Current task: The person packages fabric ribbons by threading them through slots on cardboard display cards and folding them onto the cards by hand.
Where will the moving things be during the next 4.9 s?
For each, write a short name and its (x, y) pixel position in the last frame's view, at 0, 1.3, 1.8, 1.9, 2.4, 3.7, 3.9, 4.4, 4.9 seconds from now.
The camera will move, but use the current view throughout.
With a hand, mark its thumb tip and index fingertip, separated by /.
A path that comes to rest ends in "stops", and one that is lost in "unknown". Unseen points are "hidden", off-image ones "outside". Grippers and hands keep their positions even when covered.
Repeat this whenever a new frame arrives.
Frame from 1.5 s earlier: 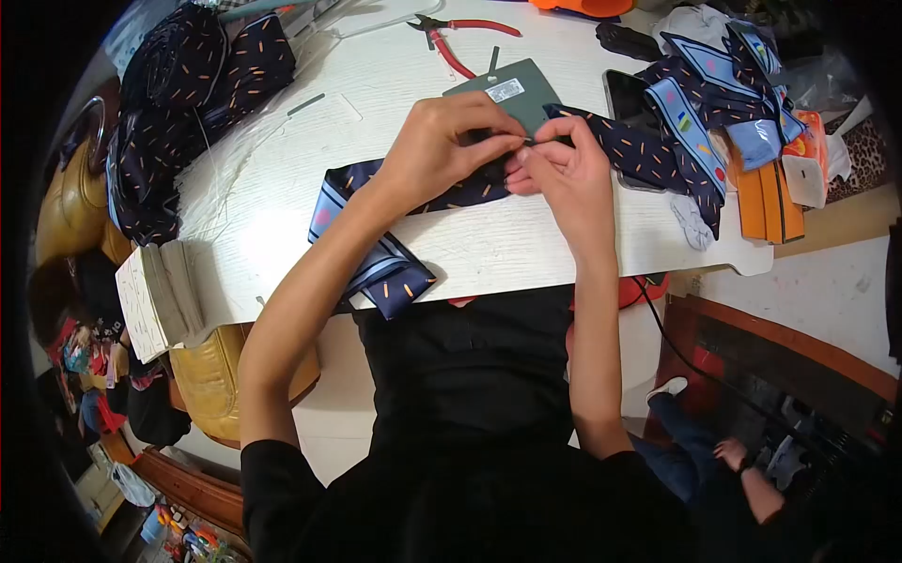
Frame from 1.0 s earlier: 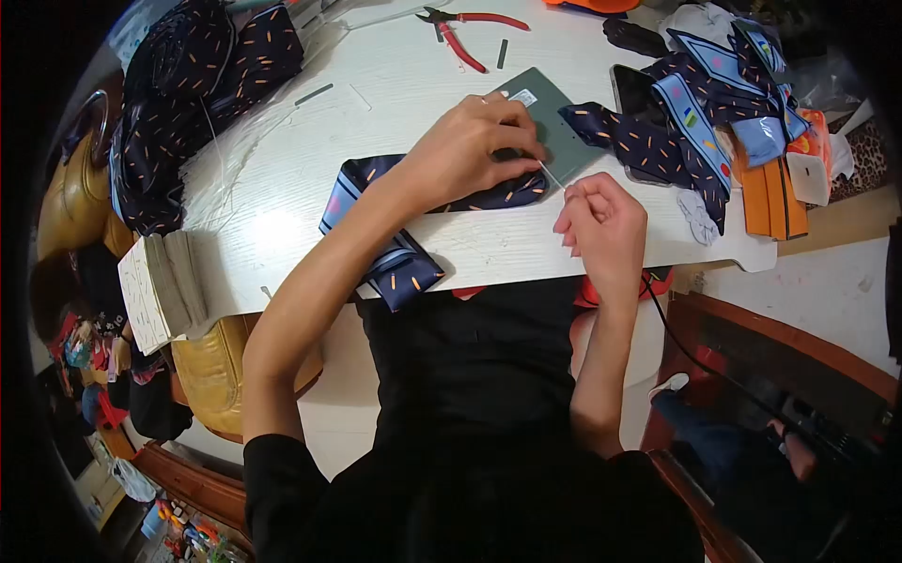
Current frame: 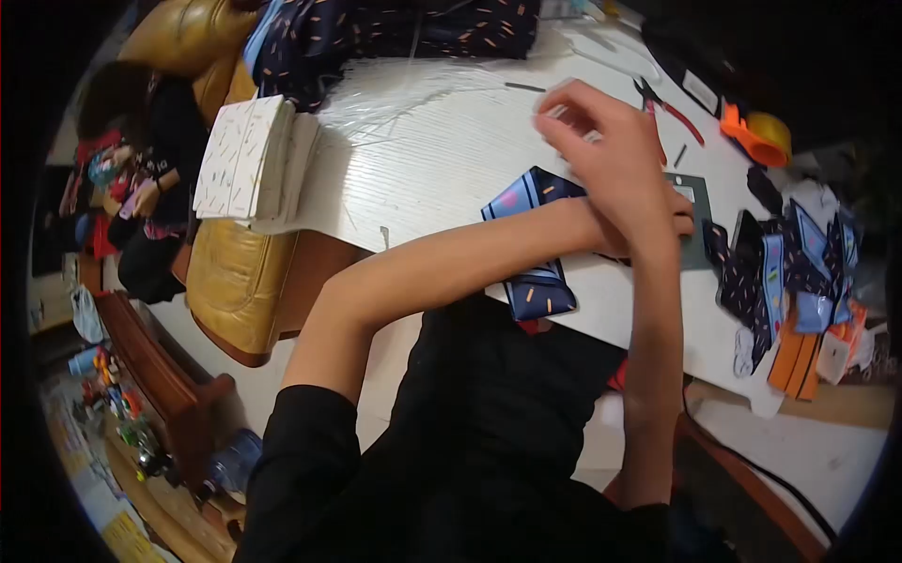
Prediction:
green and cream display card: (688, 225) (731, 237) (731, 237) (731, 237) (734, 249) (775, 336) (775, 337) (785, 353) (745, 351)
navy and blue patterned ribbon: (543, 197) (696, 268) (696, 268) (696, 268) (696, 268) (684, 312) (686, 312) (700, 328) (681, 321)
white zip tie: hidden hidden (670, 262) (670, 262) (670, 262) (667, 299) (668, 298) (683, 310) hidden
white zip tie: hidden (698, 246) (693, 282) (691, 280) (683, 296) (690, 336) (689, 339) (687, 327) hidden
left hand: (663, 221)/(676, 210) (702, 237)/(695, 242) (690, 177)/(692, 155) (689, 172)/(683, 150) (719, 186)/(698, 174) (763, 249)/(730, 260) (766, 259)/(729, 255) (780, 279)/(731, 257) (733, 296)/(733, 287)
right hand: (551, 118)/(557, 113) (718, 249)/(711, 238) (708, 264)/(706, 262) (704, 263)/(702, 260) (702, 270)/(702, 270) (701, 311)/(695, 316) (701, 312)/(695, 318) (708, 302)/(706, 298) (719, 308)/(718, 303)

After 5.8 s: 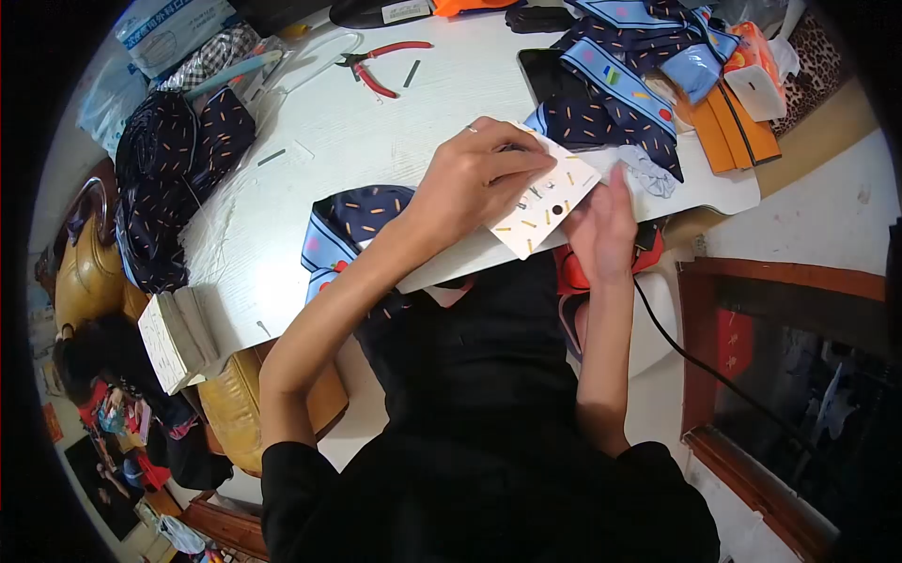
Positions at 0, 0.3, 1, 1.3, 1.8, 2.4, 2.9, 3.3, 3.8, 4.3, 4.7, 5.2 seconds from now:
green and cream display card: (543, 194) (518, 194) (510, 189) (509, 186) (521, 192) (452, 91) (406, 89) (409, 106) (412, 121) stops
navy and blue patterned ribbon: (369, 211) (355, 212) (350, 209) (348, 208) (347, 209) (413, 184) (383, 173) (322, 198) stops
white zip tie: hidden hidden hidden hidden hidden (492, 122) (449, 113) (442, 120) (432, 114) stops
left hand: (528, 175)/(550, 161) (506, 173)/(519, 161) (485, 165)/(500, 150) (484, 163)/(499, 147) (510, 194)/(517, 145) (439, 113)/(442, 126) (395, 92)/(364, 62) (428, 121)/(426, 111) (415, 107)/(413, 103) (426, 113)/(424, 103) stops
right hand: (610, 161)/(553, 154) (555, 166)/(530, 175) (540, 176)/(525, 184) (540, 175)/(523, 178) (555, 166)/(531, 172) (501, 112)/(493, 121) (449, 91)/(454, 101) (443, 106)/(450, 112) (438, 117)/(437, 112) stops

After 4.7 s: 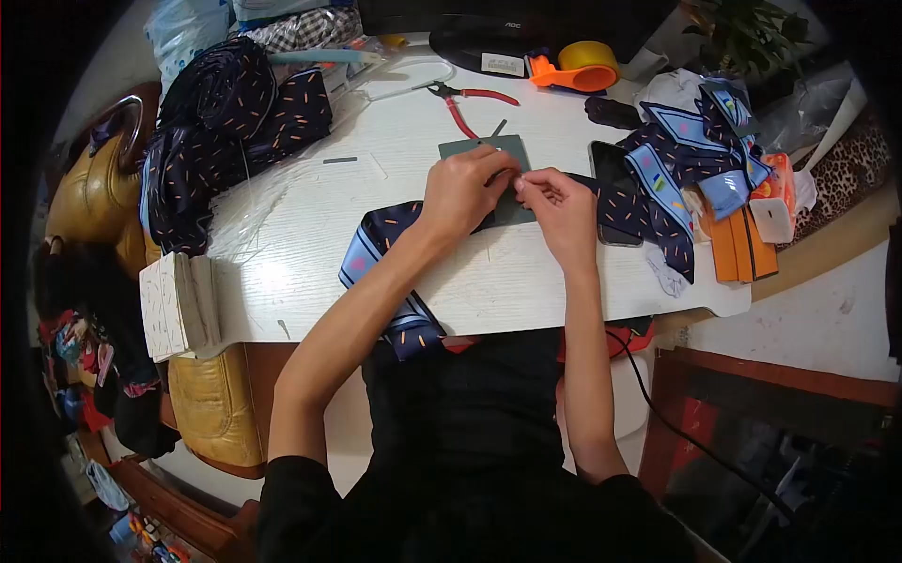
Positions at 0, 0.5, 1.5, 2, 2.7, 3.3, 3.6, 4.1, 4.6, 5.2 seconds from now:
green and cream display card: (496, 184) (496, 184) (488, 167) (483, 162) (489, 166) (495, 175) (492, 167) (497, 163) stops
navy and blue patterned ribbon: (392, 222) (392, 222) (391, 222) (389, 221) (464, 230) (459, 220) (466, 222) (444, 219) (460, 204) (453, 199)
white zip tie: (517, 179) (517, 178) (526, 180) (531, 196) (526, 204) (521, 203) (521, 208) (531, 192) stops
left hand: (509, 176)/(512, 170) (509, 179)/(513, 172) (518, 185)/(520, 174) (523, 202)/(531, 186) (521, 193)/(523, 165) (508, 157)/(510, 153) (514, 188)/(515, 161) (484, 180)/(490, 149) (483, 182)/(484, 164) (473, 151)/(465, 127)
right hand: (519, 183)/(521, 182) (519, 183)/(521, 182) (531, 182)/(532, 190) (533, 200)/(533, 210) (533, 220)/(535, 226) (529, 229)/(535, 236) (527, 230)/(534, 238) (509, 223)/(522, 218) (490, 222)/(495, 224) (549, 527)/(565, 526)

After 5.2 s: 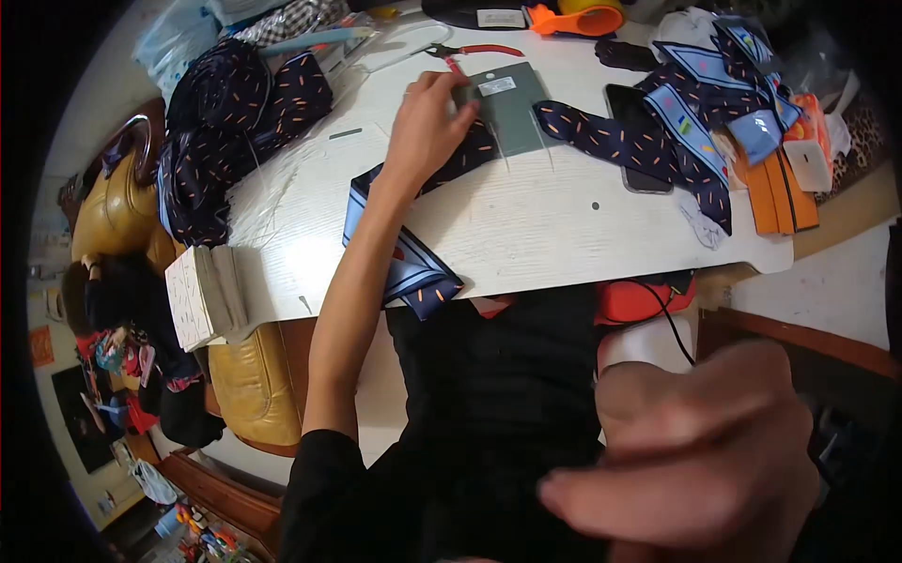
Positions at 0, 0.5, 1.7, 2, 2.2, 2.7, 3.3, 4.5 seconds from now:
green and cream display card: (507, 111) (510, 114) (560, 107) (581, 145) (596, 157) (672, 157) (658, 212) hidden
navy and blue patterned ribbon: (462, 156) (470, 158) (388, 182) (479, 147) (505, 160) (555, 200) (625, 206) hidden
white zip tie: (505, 155) (505, 155) hidden hidden hidden hidden (430, 165) hidden
white zip tie: (545, 145) (545, 145) hidden hidden hidden hidden (483, 49) hidden
left hand: (475, 104)/(465, 82) (483, 115)/(463, 74) (518, 119)/(528, 87) (575, 218)/(604, 210) (579, 243)/(619, 232) (553, 147)/(596, 94) (645, 134)/(668, 86) unknown
right hand: (540, 517)/(552, 520) (537, 489)/(558, 488) (573, 198)/(586, 142) (606, 188)/(614, 138) (616, 180)/(614, 143) (691, 192)/(720, 162) (678, 271)/(718, 232) unknown

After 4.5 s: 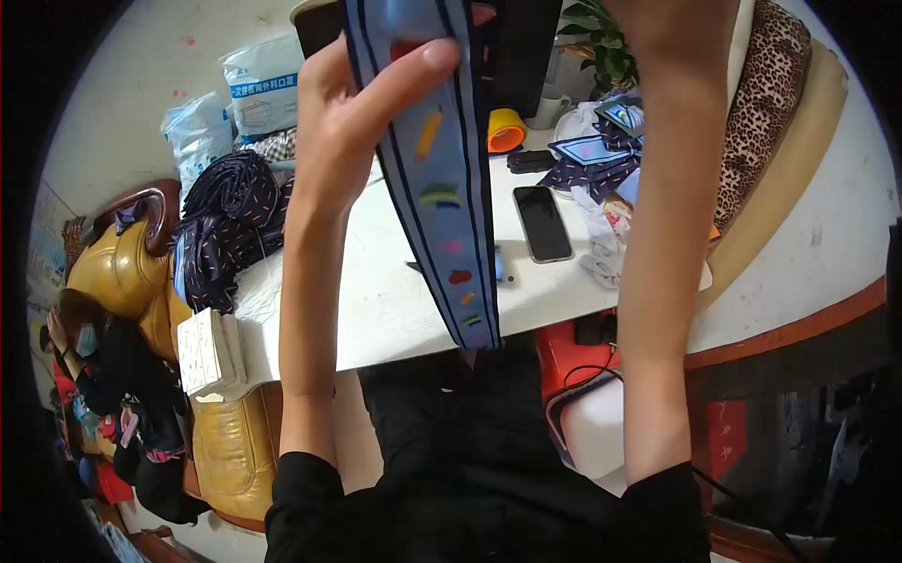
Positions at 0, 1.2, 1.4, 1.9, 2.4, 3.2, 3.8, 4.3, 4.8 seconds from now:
green and cream display card: hidden hidden hidden hidden hidden (432, 124) (437, 38) hidden hidden
navy and blue patterned ribbon: (437, 176) (480, 96) (485, 97) (495, 97) (468, 124) (404, 195) (416, 139) (429, 122) (442, 106)
white zip tie: hidden hidden hidden hidden hidden (366, 108) (369, 19) hidden hidden
white zip tie: hidden hidden hidden hidden hidden (392, 74) (400, 2) hidden hidden
left hand: (419, 50)/(430, 47) (475, 157)/(475, 158) (476, 170)/(476, 172) (475, 194)/(471, 193) unknown

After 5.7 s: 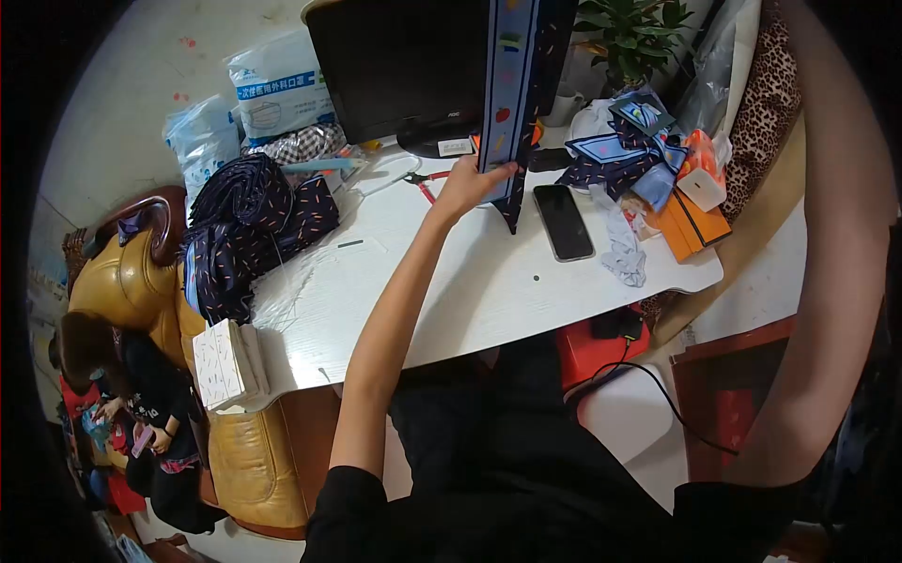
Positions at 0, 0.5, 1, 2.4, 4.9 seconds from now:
navy and blue patterned ribbon: (512, 84) (516, 98) (467, 53) (427, 188) (569, 80)
left hand: (516, 169)/(511, 165) (518, 180)/(515, 180) (417, 136)/(407, 114) (419, 257)/(419, 230) (643, 378)/(629, 370)

